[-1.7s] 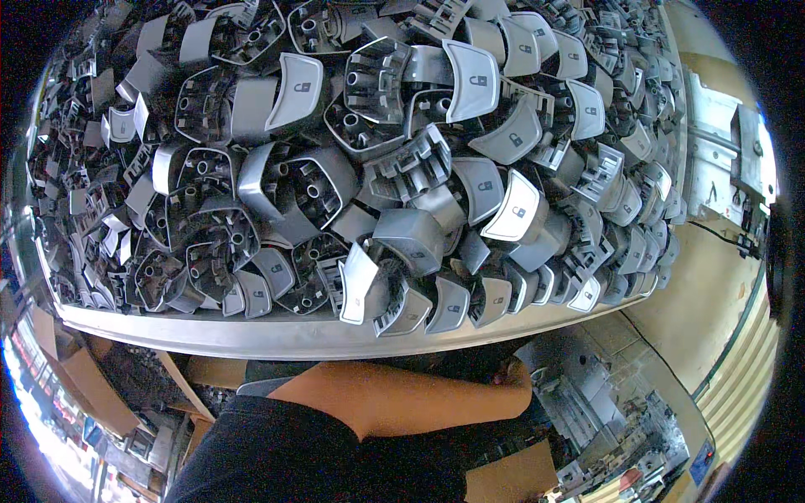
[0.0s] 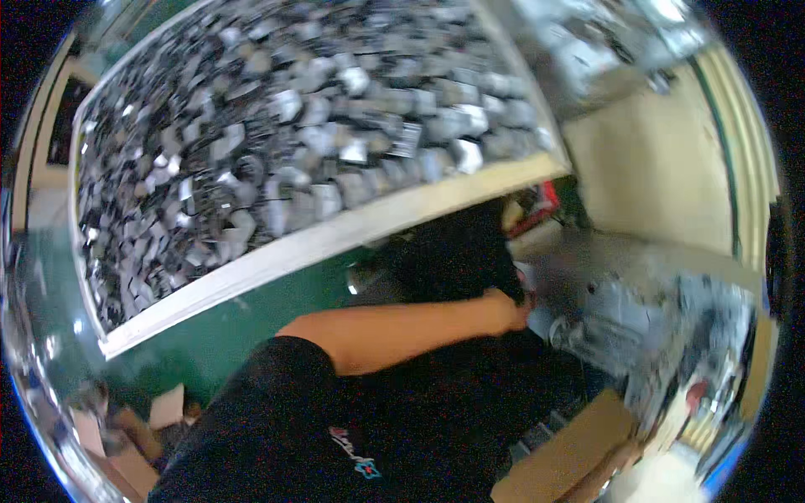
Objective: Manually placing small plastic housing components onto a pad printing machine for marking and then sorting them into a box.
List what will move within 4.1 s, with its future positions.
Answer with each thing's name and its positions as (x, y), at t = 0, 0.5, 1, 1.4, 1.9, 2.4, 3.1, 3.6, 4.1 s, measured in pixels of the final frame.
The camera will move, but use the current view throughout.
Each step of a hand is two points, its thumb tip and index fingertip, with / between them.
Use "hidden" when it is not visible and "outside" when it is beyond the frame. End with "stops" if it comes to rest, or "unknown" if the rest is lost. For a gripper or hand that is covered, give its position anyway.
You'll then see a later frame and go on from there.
small gray plastic housing: hidden hidden hidden hidden (675, 362) (684, 346) (620, 327) (378, 83) (371, 75)
small gray plastic housing: hidden (649, 383) (638, 360) (646, 363) (665, 331) (662, 313) stops
left hand: (496, 330)/(516, 311) (599, 341)/(604, 330) (682, 349)/(687, 346) (678, 360)/(682, 346) (667, 376)/(677, 354) (686, 358)/(685, 330) (619, 339)/(626, 316) (393, 99)/(371, 60) (391, 95)/(375, 55)
right hand: (645, 436)/(649, 423) (653, 408)/(660, 401) (644, 399)/(653, 398) (651, 402)/(657, 399) (670, 386)/(674, 382) (670, 374)/(674, 369) (655, 390)/(672, 376) (643, 398)/(666, 384) (642, 398)/(664, 386)

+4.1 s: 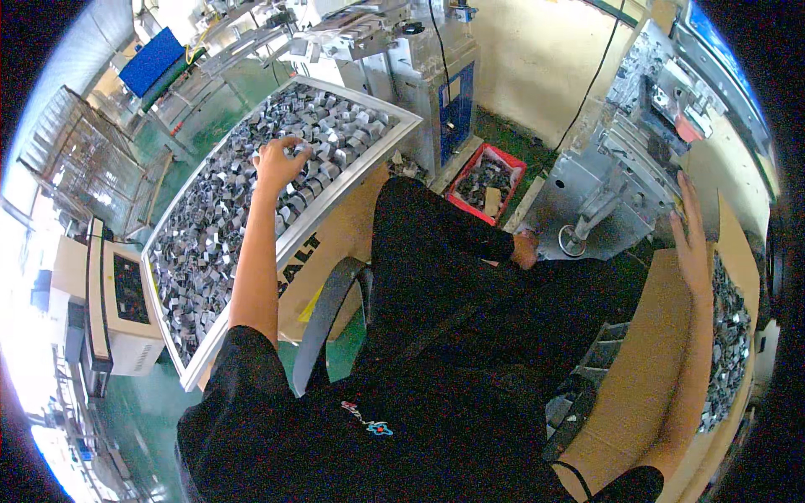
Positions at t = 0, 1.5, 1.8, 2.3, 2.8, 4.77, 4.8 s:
small gray plastic housing: (660, 158) (660, 158) (660, 158) (660, 158) (660, 158) (661, 123) (662, 121)
small gray plastic housing: hidden hidden (721, 288) (754, 249) (754, 247) (670, 162) (670, 162)
left hand: (312, 153)/(298, 141) (435, 240)/(432, 223) (432, 240)/(429, 223) unknown
right hand: (676, 213)/(681, 178) (714, 303)/(715, 300) (718, 292)/(724, 277) (754, 258)/(755, 245) (759, 253)/(756, 243) (659, 198)/(680, 165) (654, 201)/(679, 167)

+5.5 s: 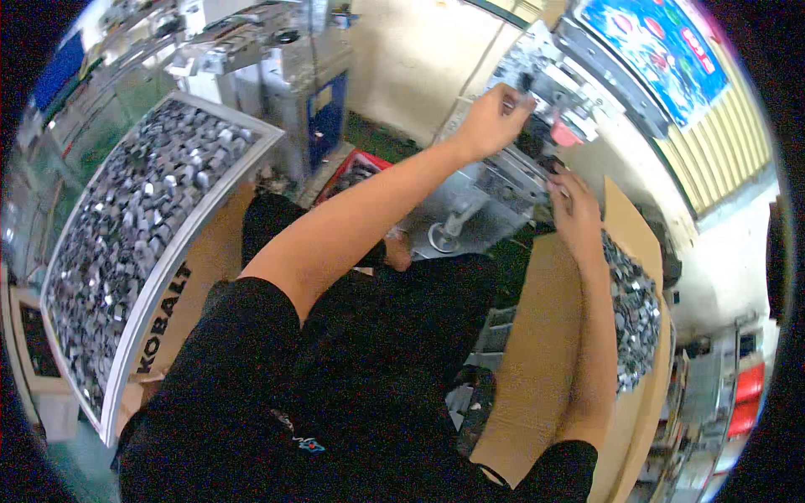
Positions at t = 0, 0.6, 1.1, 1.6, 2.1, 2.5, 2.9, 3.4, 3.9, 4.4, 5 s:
small gray plastic housing: (525, 102) (173, 168) (148, 207) (126, 244) (136, 268) (138, 267) hidden hidden hidden hidden hidden
small gray plastic housing: (550, 161) (550, 161) (550, 161) (550, 161) (550, 161) (550, 161) (550, 161) (550, 161) (550, 161) (550, 161) (547, 136)
small gray plastic housing: hidden hidden hidden hidden hidden hidden hidden hidden (616, 252) (627, 225) (575, 162)
left hand: (533, 106)/(516, 103) (177, 177)/(172, 163) (153, 214)/(145, 198) (132, 249)/(125, 235) (140, 277)/(133, 263) (141, 276)/(135, 262) (161, 206)/(160, 200) (466, 127)/(472, 120) (530, 123)/(534, 120) (545, 143)/(546, 138) (552, 152)/(544, 131)
right hand: (551, 187)/(554, 178) (563, 187)/(565, 176) (564, 188)/(567, 174) (567, 189)/(569, 178) (565, 191)/(568, 174) (565, 192)/(568, 174) (641, 228)/(639, 220) (606, 242)/(609, 236) (612, 248)/(615, 254) (637, 217)/(626, 213) (579, 163)/(580, 161)

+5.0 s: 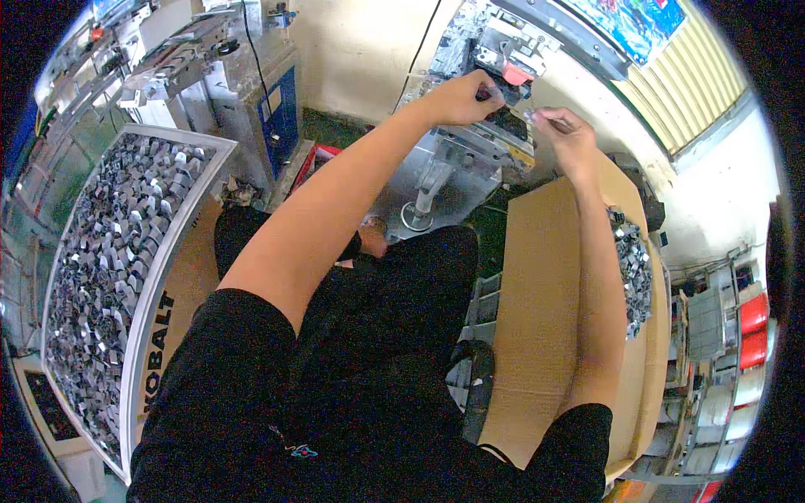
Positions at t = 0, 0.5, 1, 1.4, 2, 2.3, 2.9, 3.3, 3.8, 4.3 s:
small gray plastic housing: (496, 94) (491, 82) (313, 170) (100, 258) (114, 275) (116, 273) hidden hidden hidden hidden
small gray plastic housing: (532, 116) (501, 104) hidden hidden hidden hidden hidden hidden (520, 126) (520, 126)
left hand: (504, 109)/(492, 90) (498, 87)/(478, 79) (317, 186)/(311, 162) (107, 263)/(96, 253) (120, 277)/(110, 271) (123, 276)/(112, 269) (117, 240)/(117, 237) (272, 276)/(262, 250) (264, 262)/(268, 252) (423, 115)/(424, 107)
right hand: (534, 115)/(536, 114) (498, 106)/(504, 104) (522, 125)/(519, 107) (515, 152)/(519, 123) (517, 158)/(522, 128) (521, 158)/(524, 130) (593, 220)/(596, 205) (597, 213)/(597, 201) (597, 208)/(596, 200) (606, 202)/(606, 191)

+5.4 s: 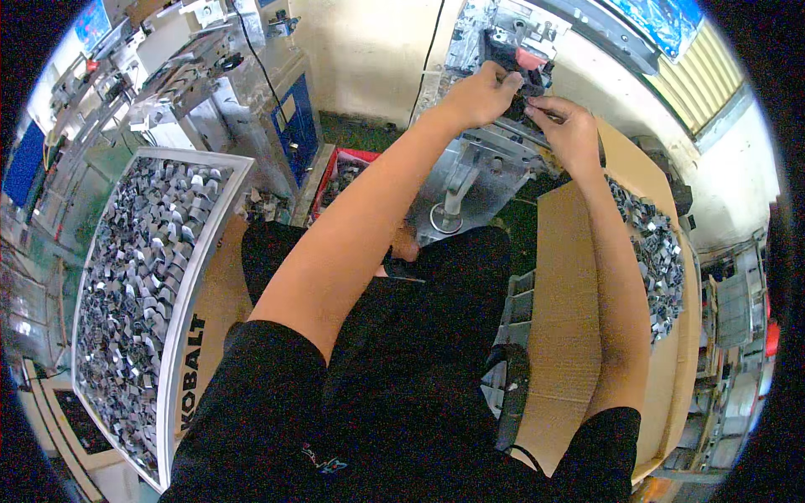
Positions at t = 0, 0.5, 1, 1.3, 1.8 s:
small gray plastic housing: (514, 79) (425, 129) (178, 178) (163, 184) (154, 204)
small gray plastic housing: (528, 103) (512, 105) (512, 105) (512, 105) hidden
left hand: (521, 78)/(498, 77) (426, 128)/(425, 124) (187, 175)/(181, 171) (175, 182)/(164, 178) (159, 201)/(150, 197)
right hand: (531, 109)/(533, 102) (521, 142)/(530, 103) (519, 157)/(535, 112) (518, 161)/(535, 116) unknown

